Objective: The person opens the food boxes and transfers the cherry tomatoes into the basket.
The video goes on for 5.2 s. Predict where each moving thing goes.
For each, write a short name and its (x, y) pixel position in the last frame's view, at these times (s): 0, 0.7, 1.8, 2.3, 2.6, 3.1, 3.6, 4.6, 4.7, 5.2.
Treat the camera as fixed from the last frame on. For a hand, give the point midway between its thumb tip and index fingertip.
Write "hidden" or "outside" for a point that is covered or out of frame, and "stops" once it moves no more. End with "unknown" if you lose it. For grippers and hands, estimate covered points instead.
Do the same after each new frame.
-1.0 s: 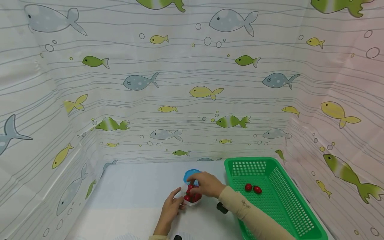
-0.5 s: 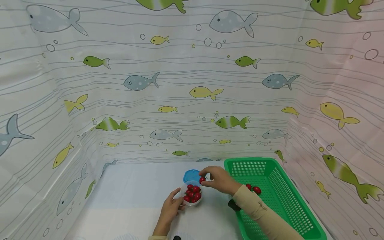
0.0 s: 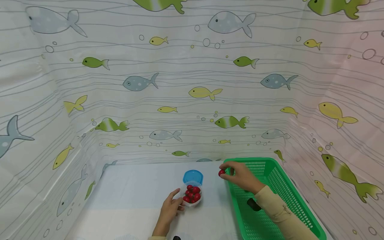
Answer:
red cherry tomato: (221, 173) (243, 182) (253, 197) stops
right hand: (217, 175) (238, 184) (248, 195) (243, 184) (236, 179) (225, 176) (215, 176) (196, 182) (195, 183) (192, 188)

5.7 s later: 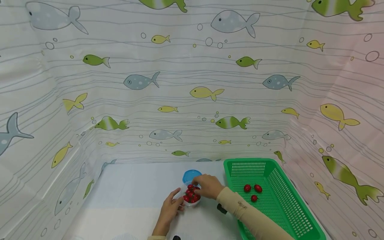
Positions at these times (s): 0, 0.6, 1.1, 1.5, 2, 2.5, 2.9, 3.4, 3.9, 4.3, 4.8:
red cherry tomato: hidden hidden hidden hidden hidden (197, 189) (198, 187) (201, 184) (210, 178) (222, 172) (230, 172)
right hand: (190, 190) (188, 192) (189, 192) (191, 193) (192, 194) (193, 191) (194, 190) (195, 187) (205, 180) (217, 174) (225, 174)

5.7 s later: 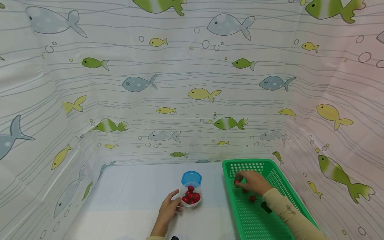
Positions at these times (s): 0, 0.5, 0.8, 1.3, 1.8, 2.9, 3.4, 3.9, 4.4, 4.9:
red cherry tomato: (237, 181) (237, 189) (236, 191) stops
right hand: (232, 184) (233, 189) (233, 189) (230, 181) (218, 174) (202, 177) (194, 183) (190, 194) (191, 200) (190, 197)

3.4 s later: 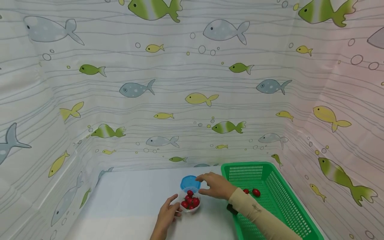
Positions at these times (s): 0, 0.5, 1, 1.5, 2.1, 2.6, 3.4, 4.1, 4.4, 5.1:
red cherry tomato: hidden hidden hidden hidden (199, 191) (210, 189) (233, 187) (242, 200) (242, 202) (245, 204)
right hand: (193, 188) (189, 199) (190, 205) (189, 202) (195, 193) (207, 190) (230, 187) (239, 202) (239, 205) (226, 185)

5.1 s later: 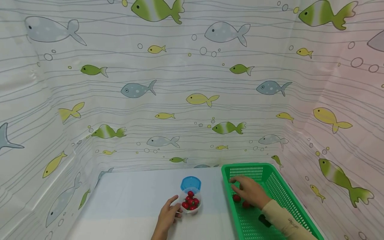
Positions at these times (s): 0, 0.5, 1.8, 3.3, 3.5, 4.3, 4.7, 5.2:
red cherry tomato: hidden hidden hidden hidden hidden (195, 194) (215, 184) (239, 181)
right hand: (227, 186) (216, 184) (196, 187) (186, 207) (186, 207) (192, 195) (210, 186) (234, 183)

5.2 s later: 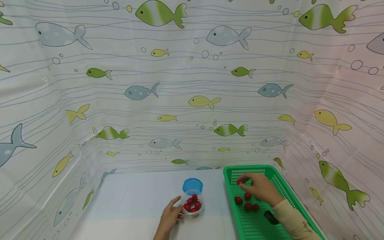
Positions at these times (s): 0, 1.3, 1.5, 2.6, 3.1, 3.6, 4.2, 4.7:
red cherry tomato: (240, 182) (265, 198) (265, 199) (265, 205) stops
right hand: (236, 184) (262, 200) (262, 203) (243, 187) (232, 184) (219, 185) (205, 188) (195, 190)

